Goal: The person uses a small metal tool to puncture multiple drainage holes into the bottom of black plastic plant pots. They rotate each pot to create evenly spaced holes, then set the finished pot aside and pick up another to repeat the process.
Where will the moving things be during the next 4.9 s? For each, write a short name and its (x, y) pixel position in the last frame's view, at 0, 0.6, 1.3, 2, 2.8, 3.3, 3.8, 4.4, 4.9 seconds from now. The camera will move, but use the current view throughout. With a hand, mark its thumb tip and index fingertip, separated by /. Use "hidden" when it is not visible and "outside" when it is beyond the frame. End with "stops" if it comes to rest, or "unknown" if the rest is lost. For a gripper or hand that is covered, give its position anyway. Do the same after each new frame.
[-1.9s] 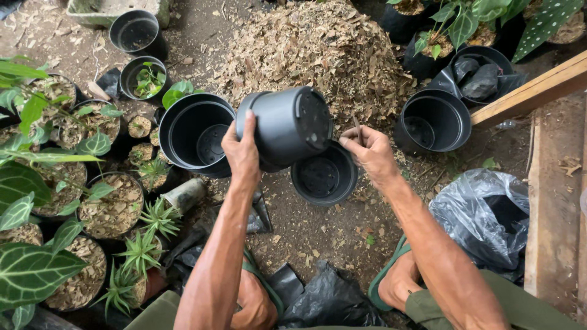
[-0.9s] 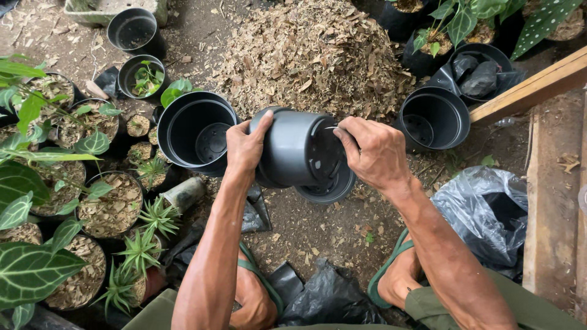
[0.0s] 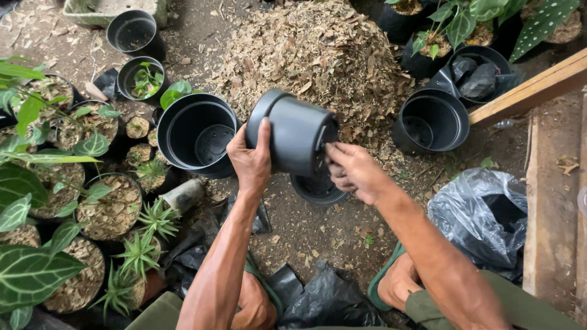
black plastic plant pot: (292, 134) (296, 128) (307, 143) (304, 155) (290, 146) (290, 135) (291, 114) (292, 128) (291, 144)
small metal tool: (327, 148) (339, 138) (366, 125) (344, 133) (324, 142) (324, 150) (326, 160) (343, 139) (357, 142)
left hand: (267, 119)/(268, 120) (269, 118)/(270, 119) (275, 118)/(281, 122) (281, 125)/(284, 130) (269, 112)/(265, 123) (263, 112)/(267, 116) (273, 120)/(264, 120) (263, 112)/(264, 112) (254, 118)/(263, 127)
right hand: (329, 147)/(331, 162) (341, 140)/(340, 147) (353, 128)/(353, 126) (335, 138)/(331, 140) (332, 143)/(330, 139) (326, 152)/(321, 160) (330, 155)/(331, 166) (345, 134)/(347, 150) (351, 145)/(354, 143)

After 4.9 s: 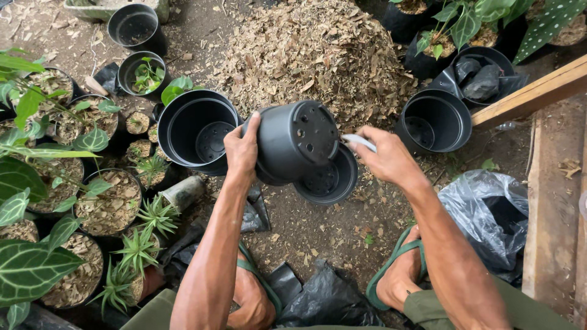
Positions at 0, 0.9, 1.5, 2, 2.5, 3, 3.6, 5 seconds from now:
black plastic plant pot: (292, 142) (296, 148) (296, 133) (306, 147) (301, 158) (298, 140) (305, 119) (296, 148)
small metal tool: (359, 141) (339, 132) (337, 140) (341, 143) (332, 147) (335, 143) (353, 149) (338, 132)
left hand: (256, 115)/(264, 124) (275, 113)/(273, 120) (268, 123)/(269, 126) (278, 120)/(288, 125) (286, 121)/(283, 132) (278, 119)/(281, 121) (289, 123)/(285, 122) (275, 118)/(277, 124)
right hand: (352, 144)/(355, 142) (342, 134)/(346, 132) (339, 141)/(337, 151) (342, 145)/(342, 143) (337, 149)/(337, 144) (338, 144)/(331, 140) (351, 136)/(357, 150) (341, 129)/(343, 135)

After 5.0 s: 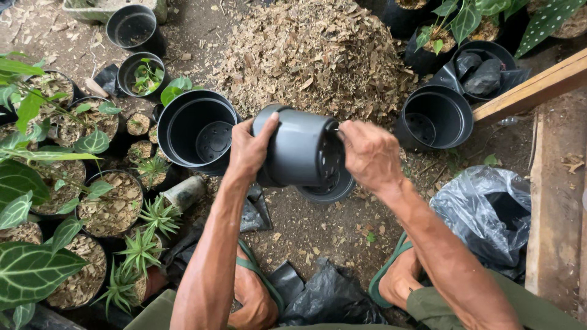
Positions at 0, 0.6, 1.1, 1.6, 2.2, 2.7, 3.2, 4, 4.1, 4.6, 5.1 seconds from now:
black plastic plant pot: (296, 147) (316, 109) (298, 139) (296, 122) (312, 95) (300, 129) (302, 139) (289, 145) (292, 148) (294, 149) (294, 131)
small metal tool: (338, 130) (359, 119) (333, 144) (332, 138) (352, 148) (352, 128) (350, 129) (350, 122) (337, 126) (332, 135) (331, 145)
left hand: (275, 117)/(277, 122) (297, 139)/(291, 118) (273, 120)/(278, 124) (267, 117)/(273, 117) (297, 131)/(291, 134) (274, 114)/(280, 118) (271, 116)/(276, 121) (255, 115)/(263, 124) (262, 114)/(267, 123) (270, 113)/(270, 118) (268, 123)/(267, 122)
right hand: (341, 127)/(343, 133) (354, 124)/(346, 135) (337, 147)/(339, 142) (335, 140)/(331, 145) (352, 134)/(353, 147) (334, 142)/(337, 134) (342, 133)/(339, 140) (355, 123)/(354, 124) (344, 128)/(347, 125) (336, 133)/(336, 141) (334, 139)/(336, 155)

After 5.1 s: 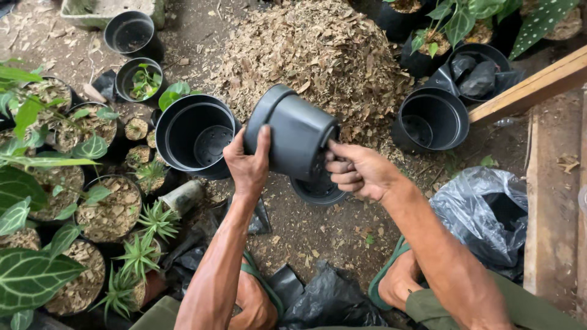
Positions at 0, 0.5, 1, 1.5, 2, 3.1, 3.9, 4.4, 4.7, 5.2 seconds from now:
black plastic plant pot: (292, 134) (299, 147) (292, 139) (301, 115) (292, 138) (301, 160) (294, 150) (294, 126) (303, 111) (303, 160)
small metal tool: (329, 148) (338, 147) (327, 145) (340, 155) (351, 136) (330, 133) (329, 144) (331, 149) (343, 146) (333, 139)
left hand: (266, 127)/(265, 125) (277, 122)/(281, 131) (269, 119)/(273, 122) (294, 137)/(288, 138) (262, 115)/(270, 118) (273, 125)/(278, 137) (276, 127)/(280, 131) (281, 136)/(278, 137) (298, 146)/(292, 137) (280, 126)/(283, 136)
right hand: (332, 141)/(334, 158) (331, 150)/(334, 155) (331, 148)/(333, 148) (340, 145)/(343, 160) (343, 140)/(342, 142) (336, 136)/(339, 130) (334, 147)/(331, 148) (333, 152)/(335, 162) (347, 141)/(345, 152) (337, 141)/(339, 137)

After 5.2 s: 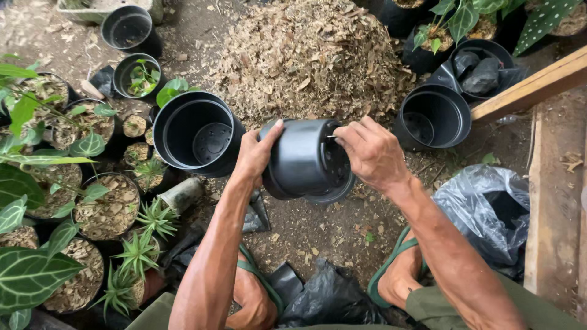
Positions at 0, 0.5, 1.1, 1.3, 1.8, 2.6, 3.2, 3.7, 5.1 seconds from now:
black plastic plant pot: (303, 158) (303, 122) (308, 146) (306, 144) (305, 143) (475, 85) (438, 113) stops
small metal tool: (333, 137) (350, 162) (379, 110) (374, 114) (366, 122) (548, 127) (372, 112) (360, 120) (352, 99)
black plastic plant pot: (194, 131) (194, 131) (194, 131) (194, 131) (194, 131) (194, 131) (194, 131) (197, 129) (319, 137)
left hand: (279, 123)/(283, 133) (301, 140)/(293, 135) (267, 121)/(280, 124) (265, 120)/(278, 120) (265, 118)/(276, 118) (438, 133)/(464, 122) (329, 112)/(313, 95) (243, 115)/(237, 125) (274, 107)/(286, 112)
right hand: (337, 139)/(339, 134) (341, 146)/(340, 157) (368, 116)/(363, 120) (363, 120)/(358, 126) (347, 128)/(348, 124) (530, 110)/(535, 114) (354, 111)/(361, 110) (343, 123)/(345, 123) (359, 101)/(362, 92)

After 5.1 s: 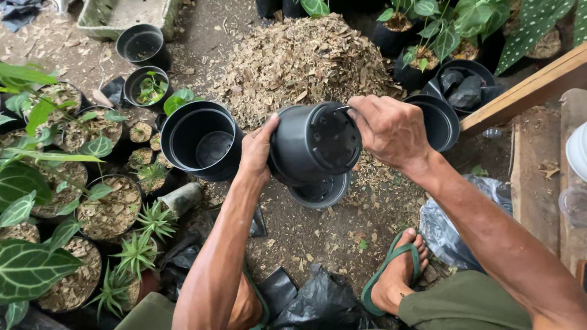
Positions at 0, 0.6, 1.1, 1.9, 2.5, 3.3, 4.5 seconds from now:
small metal tool: (344, 108) (340, 133) (337, 144) (357, 135) (343, 142) (347, 138) (347, 139)
black plastic plant pot: (314, 143) (302, 153) (296, 154) (294, 144) (308, 160) (304, 156) (287, 148)
left hand: (273, 117)/(284, 123) (277, 124)/(278, 133) (269, 129)/(273, 130) (261, 133)/(266, 133) (279, 134)/(283, 140) (279, 132)/(281, 136) (248, 123)/(260, 131)
right hand: (351, 110)/(354, 102) (354, 133)/(352, 135) (336, 145)/(335, 152) (342, 138)/(346, 136) (335, 144)/(339, 140) (340, 139)/(342, 151) (344, 141)/(339, 140)

